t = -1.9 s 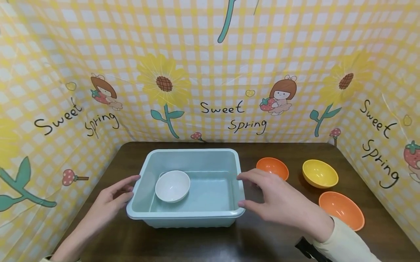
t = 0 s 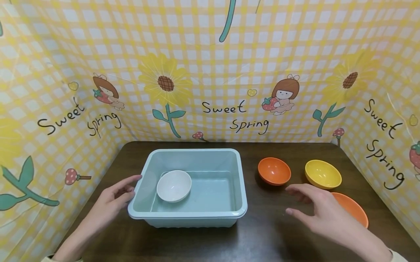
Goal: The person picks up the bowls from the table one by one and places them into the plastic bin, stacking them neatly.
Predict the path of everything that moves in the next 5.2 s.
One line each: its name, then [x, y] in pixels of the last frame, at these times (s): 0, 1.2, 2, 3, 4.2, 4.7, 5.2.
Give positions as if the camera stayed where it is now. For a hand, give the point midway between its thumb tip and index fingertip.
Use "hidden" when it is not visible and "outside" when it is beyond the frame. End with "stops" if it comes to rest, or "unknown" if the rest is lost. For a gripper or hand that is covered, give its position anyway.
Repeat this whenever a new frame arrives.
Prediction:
right hand: [277, 201] [306, 200] [322, 204] [340, 209] stops

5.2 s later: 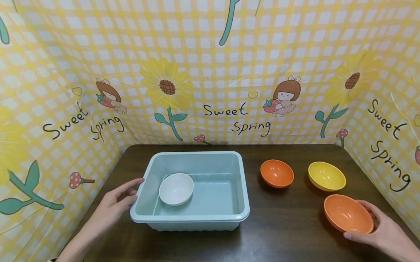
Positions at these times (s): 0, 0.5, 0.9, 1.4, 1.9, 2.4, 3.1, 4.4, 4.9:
light orange bowl: [348, 215] [347, 214] [344, 212] [343, 209] [341, 206] [337, 204] [330, 201] [310, 195] [303, 191]
right hand: [342, 213] [341, 211] [338, 209] [337, 207] [333, 205] [329, 203] [324, 200] [303, 194] [296, 190]

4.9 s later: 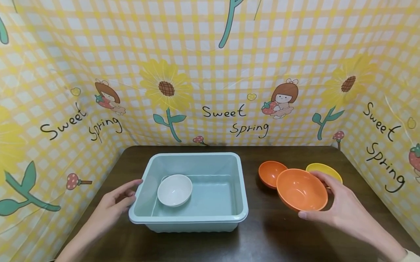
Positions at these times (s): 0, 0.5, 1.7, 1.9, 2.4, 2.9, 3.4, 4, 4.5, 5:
light orange bowl: [302, 191] [293, 187] [273, 182] [270, 181] [261, 178] [251, 173] [239, 170] [226, 168] [214, 166] [200, 165]
right hand: [294, 191] [285, 187] [265, 182] [263, 181] [254, 179] [245, 174] [234, 171] [220, 168] [208, 167] [195, 166]

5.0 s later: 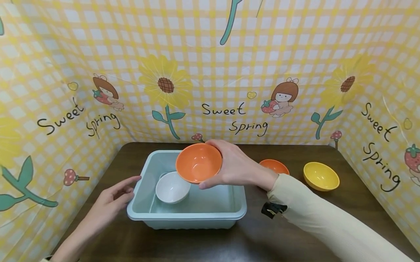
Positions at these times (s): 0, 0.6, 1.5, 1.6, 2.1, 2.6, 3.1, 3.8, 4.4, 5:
light orange bowl: [199, 163] [187, 163] [174, 166] [173, 167] [172, 171] [172, 174] [173, 179] [172, 182] [171, 185] [171, 187]
right hand: [194, 164] [184, 163] [172, 165] [171, 165] [171, 168] [169, 175] [168, 179] [168, 181] stops

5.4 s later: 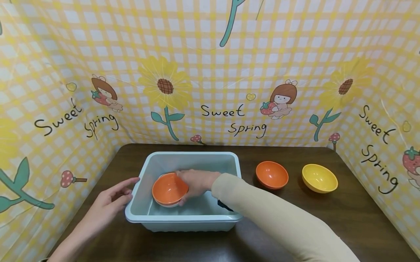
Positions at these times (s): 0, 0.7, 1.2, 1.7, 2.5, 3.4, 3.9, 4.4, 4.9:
right hand: [170, 187] [170, 189] [171, 187] [172, 179] [174, 181] [191, 175] [209, 170] [234, 167] [252, 167]

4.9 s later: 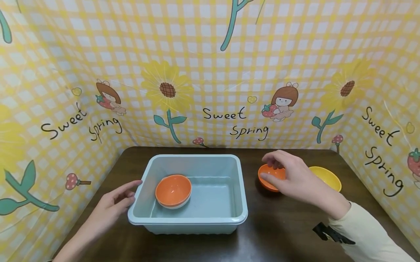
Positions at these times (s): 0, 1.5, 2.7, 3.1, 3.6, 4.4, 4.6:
right hand: [254, 169] [268, 174] stops

